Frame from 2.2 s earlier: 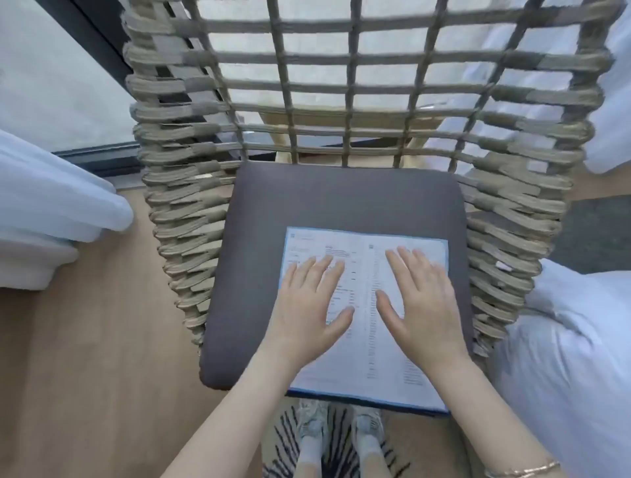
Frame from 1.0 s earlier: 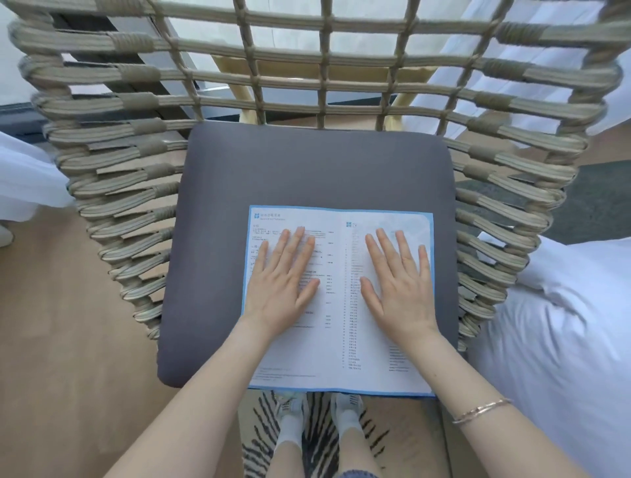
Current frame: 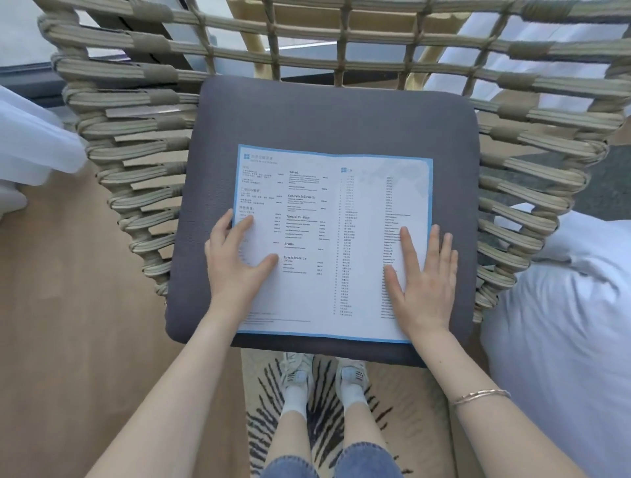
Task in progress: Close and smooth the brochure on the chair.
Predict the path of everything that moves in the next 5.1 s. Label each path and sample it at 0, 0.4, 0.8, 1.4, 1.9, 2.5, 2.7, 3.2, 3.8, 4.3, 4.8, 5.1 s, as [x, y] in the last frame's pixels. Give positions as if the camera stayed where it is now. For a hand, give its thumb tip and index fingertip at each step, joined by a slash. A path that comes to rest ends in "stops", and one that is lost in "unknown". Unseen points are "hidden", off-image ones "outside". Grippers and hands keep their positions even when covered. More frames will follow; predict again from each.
white brochure with blue border: [329, 243] [329, 244] [343, 244] [406, 250] [410, 244] [379, 244] stops
left hand: [273, 254]/[250, 220] [266, 251]/[249, 210] [281, 248]/[274, 195] [382, 256]/[402, 208] [453, 256]/[453, 207] [360, 259]/[354, 227] [362, 260]/[356, 228] [369, 192]/[368, 161] [348, 197]/[347, 167] [364, 232]/[361, 192] [365, 289]/[363, 257] [345, 295]/[336, 255]
right hand: [392, 263]/[409, 231] [389, 264]/[419, 223] [388, 264]/[419, 224] [386, 262]/[415, 227] [475, 239]/[475, 210] [394, 260]/[405, 227] [397, 260]/[405, 228] [379, 189]/[383, 159] [401, 195]/[415, 164] [403, 220]/[411, 180] [375, 282]/[386, 248] [393, 290]/[414, 253]

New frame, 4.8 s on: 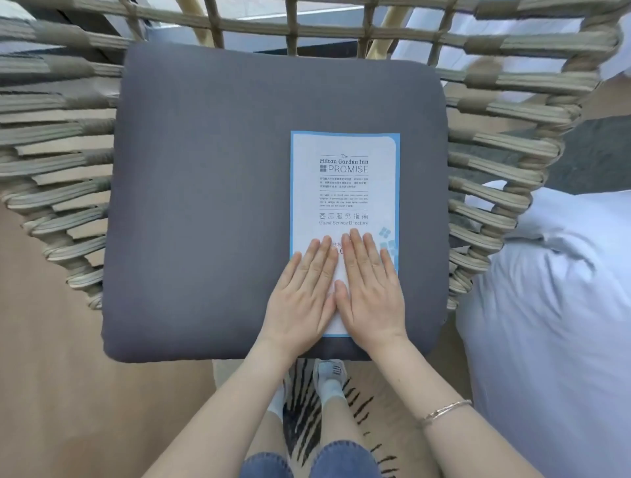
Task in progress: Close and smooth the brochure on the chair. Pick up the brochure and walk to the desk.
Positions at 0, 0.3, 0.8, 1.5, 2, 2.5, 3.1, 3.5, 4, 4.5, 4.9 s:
white brochure with blue border: [344, 231] [344, 231] [344, 231] [340, 237] [384, 233] hidden hidden hidden hidden hidden hidden
left hand: [332, 284]/[329, 248] [311, 292]/[299, 248] [308, 296]/[300, 250] [314, 252]/[303, 206] [330, 262]/[308, 161] unknown
right hand: [343, 275]/[353, 237] [363, 282]/[384, 241] [371, 282]/[384, 235] [370, 248]/[388, 203] [456, 264]/[478, 173] unknown

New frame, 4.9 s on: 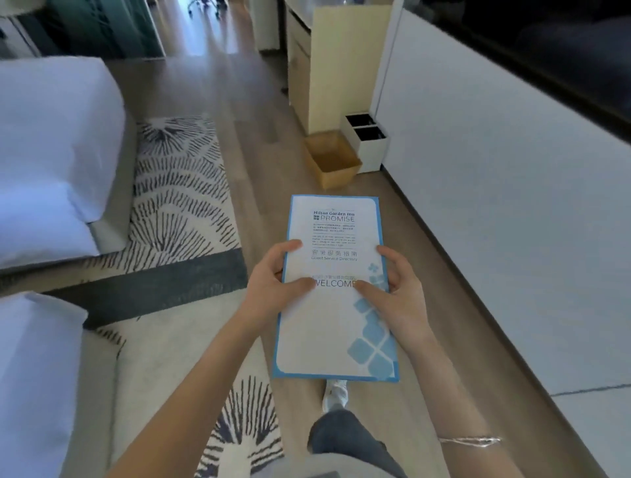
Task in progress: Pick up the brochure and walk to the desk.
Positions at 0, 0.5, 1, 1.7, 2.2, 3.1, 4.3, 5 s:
white brochure with blue border: [335, 279] [293, 148] [280, 72] [279, 17] [237, 0] outside outside outside
left hand: [310, 283]/[298, 248] [278, 151]/[262, 132] [270, 76]/[259, 60] [272, 18]/[262, 8] [231, 4]/outside outside outside outside
right hand: [355, 286]/[374, 252] [306, 147]/[310, 125] [290, 72]/[292, 57] [286, 18]/[286, 6] outside outside outside outside

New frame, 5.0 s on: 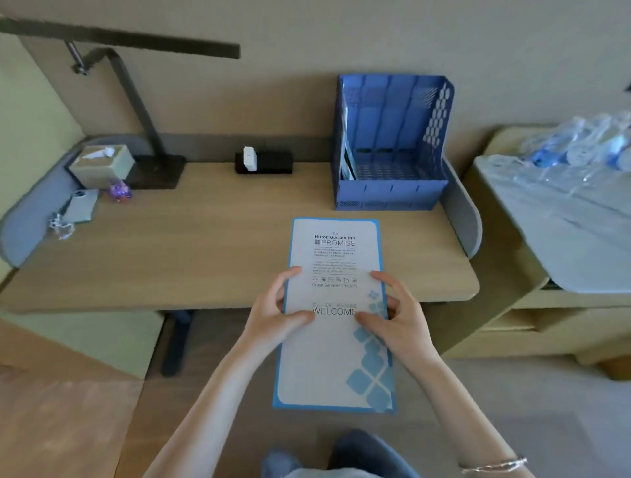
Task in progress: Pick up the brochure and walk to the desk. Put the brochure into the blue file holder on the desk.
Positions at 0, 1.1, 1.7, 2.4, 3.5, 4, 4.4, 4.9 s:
white brochure with blue border: [335, 307] [414, 197] [402, 137] [370, 123] [349, 142] [347, 140] stops
left hand: [310, 318]/[305, 273] [396, 202]/[393, 175] [388, 149]/[383, 123] [371, 144]/[366, 117] [357, 167]/[352, 143] [355, 163]/[351, 141] [355, 165]/[352, 142] [360, 163]/[351, 144]
right hand: [357, 317]/[369, 278] [428, 204]/[435, 182] [417, 146]/[416, 119] [379, 134]/[376, 104] [359, 159]/[349, 128] [354, 156]/[348, 124] [353, 156]/[345, 125] [356, 157]/[350, 125]

